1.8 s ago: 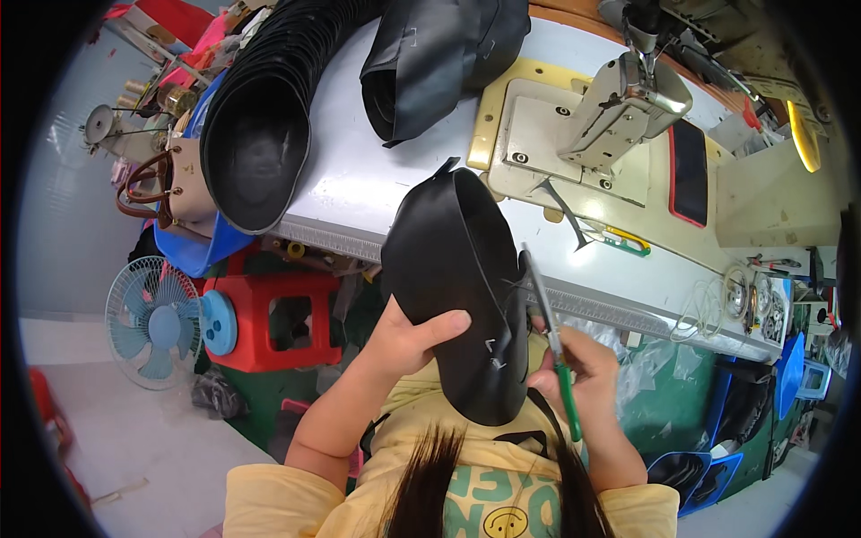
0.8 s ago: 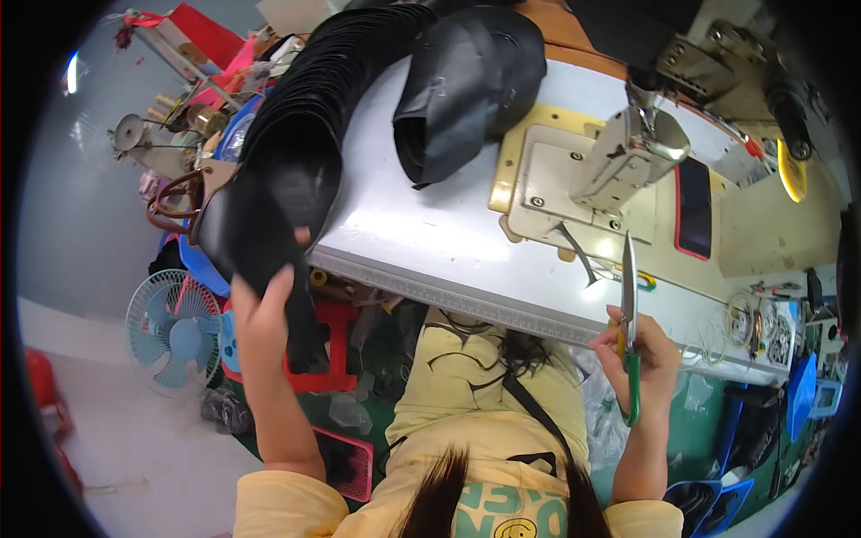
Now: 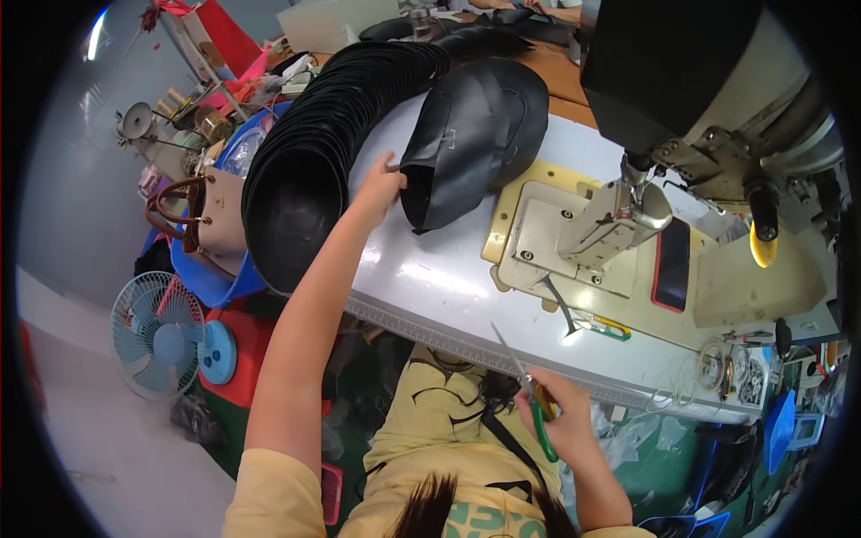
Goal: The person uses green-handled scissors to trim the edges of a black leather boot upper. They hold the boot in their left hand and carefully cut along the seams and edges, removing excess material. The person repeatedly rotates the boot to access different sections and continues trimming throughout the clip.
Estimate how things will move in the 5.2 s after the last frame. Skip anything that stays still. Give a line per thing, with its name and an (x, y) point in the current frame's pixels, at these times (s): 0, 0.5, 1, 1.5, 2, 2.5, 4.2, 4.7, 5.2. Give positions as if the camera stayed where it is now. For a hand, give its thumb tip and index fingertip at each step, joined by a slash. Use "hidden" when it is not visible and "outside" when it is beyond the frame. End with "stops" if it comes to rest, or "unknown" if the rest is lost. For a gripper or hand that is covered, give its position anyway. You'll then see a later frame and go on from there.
green and yellow handled scissors: (529, 386) (507, 384) (542, 401) (550, 419) (551, 430) (552, 435) (561, 407) (551, 411) (551, 411)
black leather boot upper: (460, 148) (466, 212) (480, 301) (489, 324) (488, 333) (480, 333) (494, 349) (509, 376) (499, 382)
left hand: (402, 181)/(394, 156) (409, 226)/(386, 226) (461, 337)/(470, 304) (502, 364)/(506, 328) (502, 368)/(504, 337) (503, 398)/(512, 367) (458, 365)/(459, 346) (525, 368)/(508, 361) (523, 366)/(507, 357)
right hand: (520, 402)/(527, 370) (493, 420)/(501, 364) (518, 436)/(534, 386) (528, 461)/(539, 410) (527, 457)/(534, 415) (530, 472)/(531, 424) (550, 435)/(566, 387) (523, 450)/(532, 383) (528, 447)/(534, 390)

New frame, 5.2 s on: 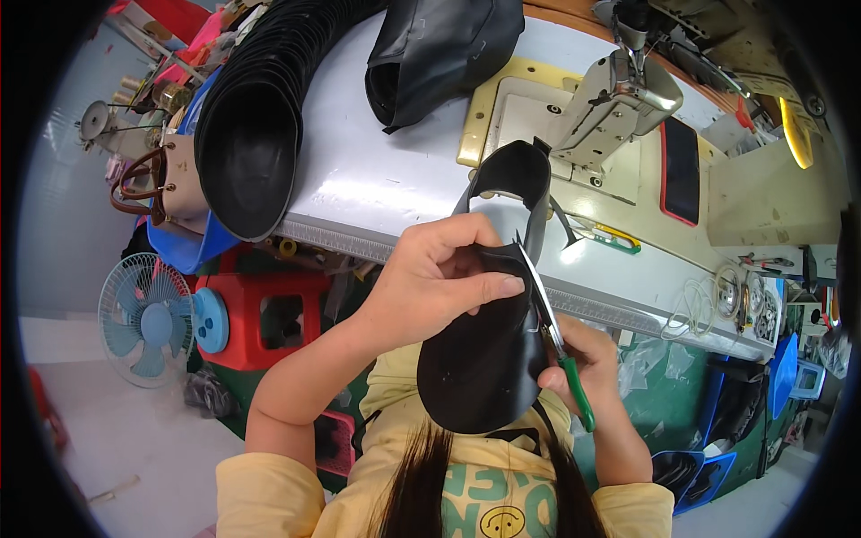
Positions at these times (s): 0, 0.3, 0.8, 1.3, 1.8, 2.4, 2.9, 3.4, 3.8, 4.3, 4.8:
green and yellow handled scissors: (556, 342) (560, 347) (555, 350) (562, 354) (556, 352) (558, 360) (555, 366) (554, 366) (556, 365) (552, 363) (550, 362)
black leather boot upper: (487, 307) (473, 306) (474, 296) (456, 296) (431, 290) (422, 289) (429, 289) (428, 283) (429, 284) (437, 297) (436, 291)
left hand: (514, 284)/(493, 273) (497, 300)/(489, 274) (481, 290)/(496, 234) (387, 299)/(405, 278) (367, 307)/(371, 261) (357, 301)/(359, 252) (364, 307)/(371, 257) (363, 310)/(374, 267) (365, 316)/(376, 273) (375, 316)/(387, 264) (371, 326)/(383, 288)
right hand: (530, 389)/(534, 315) (527, 396)/(543, 325) (531, 398)/(541, 339) (543, 397)/(534, 348) (536, 395)/(524, 339) (553, 401)/(529, 354) (535, 408)/(522, 349) (537, 406)/(525, 358) (533, 416)/(530, 358) (525, 406)/(520, 354) (537, 405)/(522, 360)

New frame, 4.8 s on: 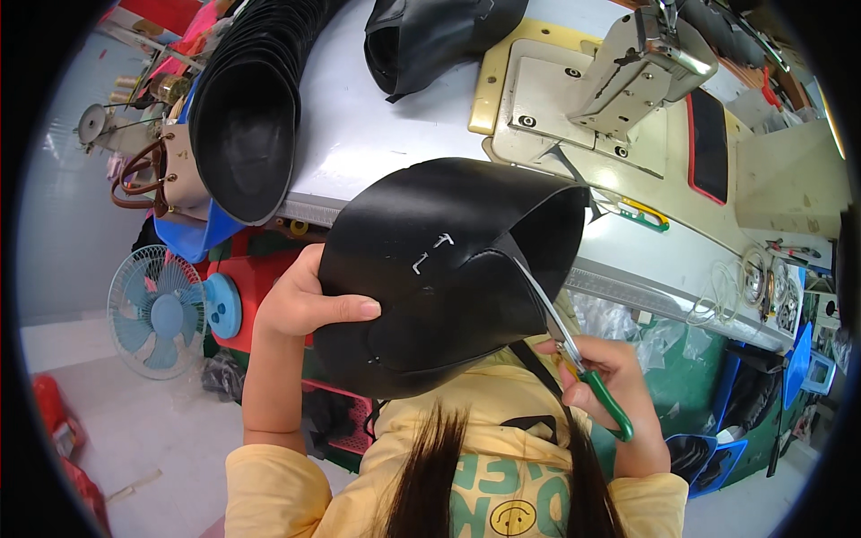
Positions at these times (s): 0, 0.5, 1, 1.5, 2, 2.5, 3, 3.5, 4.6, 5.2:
green and yellow handled scissors: (572, 352) (559, 370) (558, 383) (547, 404) (556, 397) (564, 409) (563, 406) (562, 416) (544, 336) (543, 334)
black leather boot upper: (447, 273) (440, 297) (433, 310) (432, 348) (473, 341) (495, 375) (499, 374) (454, 373) (452, 266) (458, 263)
left hand: (375, 314)/(388, 271) (368, 310)/(421, 264) (417, 301)/(451, 265) (434, 346)/(470, 318) (453, 373)/(466, 298) (452, 410)/(480, 358) (456, 410)/(486, 355) (488, 384)/(497, 334) (446, 298)/(455, 263) (463, 299)/(468, 265)
right hand: (557, 402)/(542, 348) (547, 419)/(537, 367) (546, 433)/(549, 381) (546, 449)/(543, 399) (552, 437)/(552, 398) (567, 445)/(559, 410) (567, 446)/(561, 407) (567, 453)/(564, 412) (516, 381)/(541, 304) (509, 383)/(531, 308)

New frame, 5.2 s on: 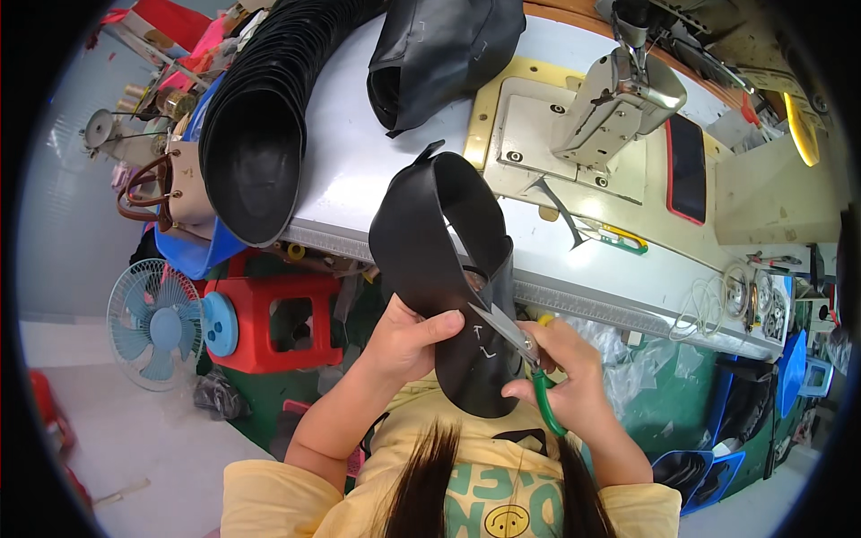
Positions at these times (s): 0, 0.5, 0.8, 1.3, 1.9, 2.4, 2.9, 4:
green and yellow handled scissors: (529, 350) (599, 336) (574, 340) (592, 321) (559, 323) (547, 320) (517, 321) (546, 353)
black leather boot upper: (451, 285) (469, 312) (475, 340) (245, 181) (256, 170) stops
black leather boot upper: (439, 54) (439, 54) (439, 54) (439, 54) (439, 54) (417, 68) (454, 188) (443, 229)
left hand: (456, 317)/(460, 287) (442, 337)/(463, 283) (444, 314)/(478, 304) (264, 233)/(252, 187) (356, 108)/(351, 84) (362, 111)/(346, 111) (431, 257)/(430, 218) (461, 286)/(463, 245)
right hand: (498, 395)/(517, 327) (543, 365)/(577, 305) (526, 349)/(560, 291) (550, 336)/(580, 289) (528, 340)/(551, 299) (519, 352)/(535, 291) (494, 366)/(514, 303) (525, 392)/(528, 344)

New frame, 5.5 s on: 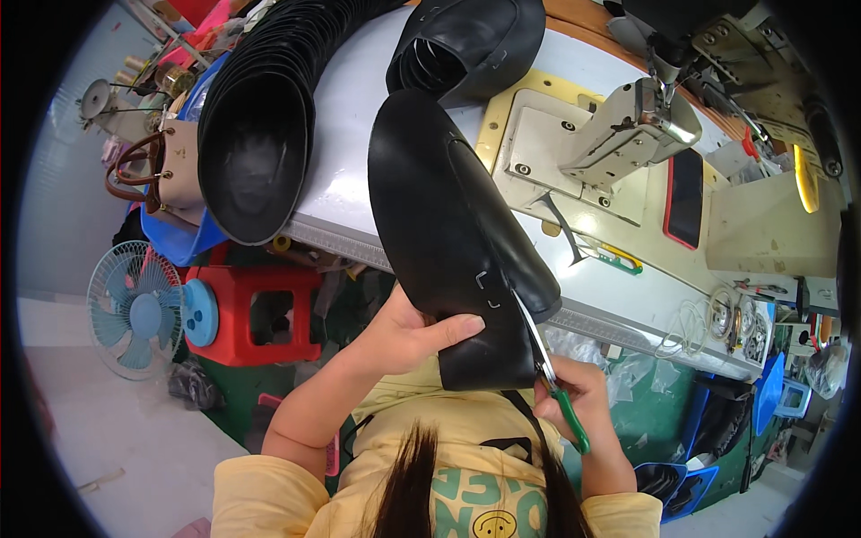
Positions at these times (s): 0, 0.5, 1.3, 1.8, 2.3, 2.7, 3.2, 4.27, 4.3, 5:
green and yellow handled scissors: (548, 371) (541, 360) (567, 366) (561, 362) (565, 364) (565, 370) (562, 377) (561, 386) (560, 388) (550, 383)
black leather boot upper: (457, 242) (448, 249) (487, 316) (533, 308) (537, 315) (518, 327) (490, 315) (448, 307) stops
left hand: (473, 326)/(482, 285) (379, 287)/(361, 238) (452, 326)/(463, 307) (518, 316)/(504, 309) (538, 308)/(522, 302) (528, 325)/(517, 306) (497, 327)/(490, 304) (375, 312)/(389, 255) (372, 308)/(382, 252) (384, 307)/(390, 255)
right hand: (521, 415)/(524, 362) (515, 399)/(534, 347) (542, 410)/(567, 332) (533, 405)/(537, 317) (551, 411)/(537, 332) (542, 415)/(542, 339) (536, 423)/(543, 353) (547, 429)/(540, 368) (545, 432)/(539, 369) (532, 423)/(518, 370)

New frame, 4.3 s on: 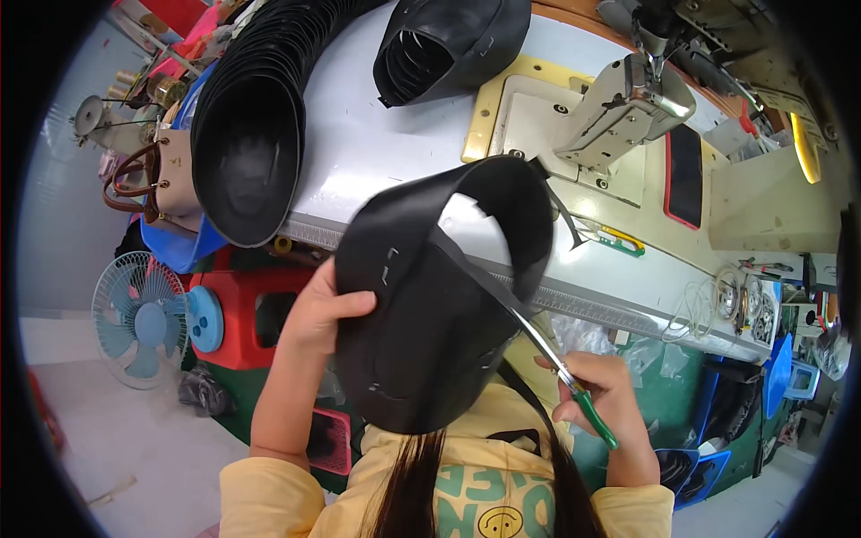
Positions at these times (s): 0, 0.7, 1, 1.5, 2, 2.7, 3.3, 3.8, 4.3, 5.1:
green and yellow handled scissors: (565, 375) (554, 371) (555, 376) (557, 379) (553, 375) (543, 390) (541, 410) (558, 425) (571, 429) (615, 389)
black leather boot upper: (437, 296) (433, 295) (429, 293) (434, 296) (439, 295) (433, 315) (437, 370) (446, 396) (452, 411) (443, 321)
left hand: (369, 301)/(378, 245) (380, 299)/(384, 247) (374, 299)/(380, 246) (385, 311)/(395, 254) (389, 321)/(405, 268) (413, 316)/(438, 270) (439, 359)/(466, 334) (461, 386)/(485, 363) (478, 400)/(505, 385) (442, 333)/(462, 299)
right hand: (551, 422)/(543, 357) (537, 413)/(522, 359) (537, 416)/(528, 367) (541, 422)/(529, 368) (531, 418)/(525, 367) (529, 435)/(532, 387) (541, 448)/(537, 404) (565, 464)/(555, 423) (579, 468)/(571, 428) (601, 434)/(601, 379)

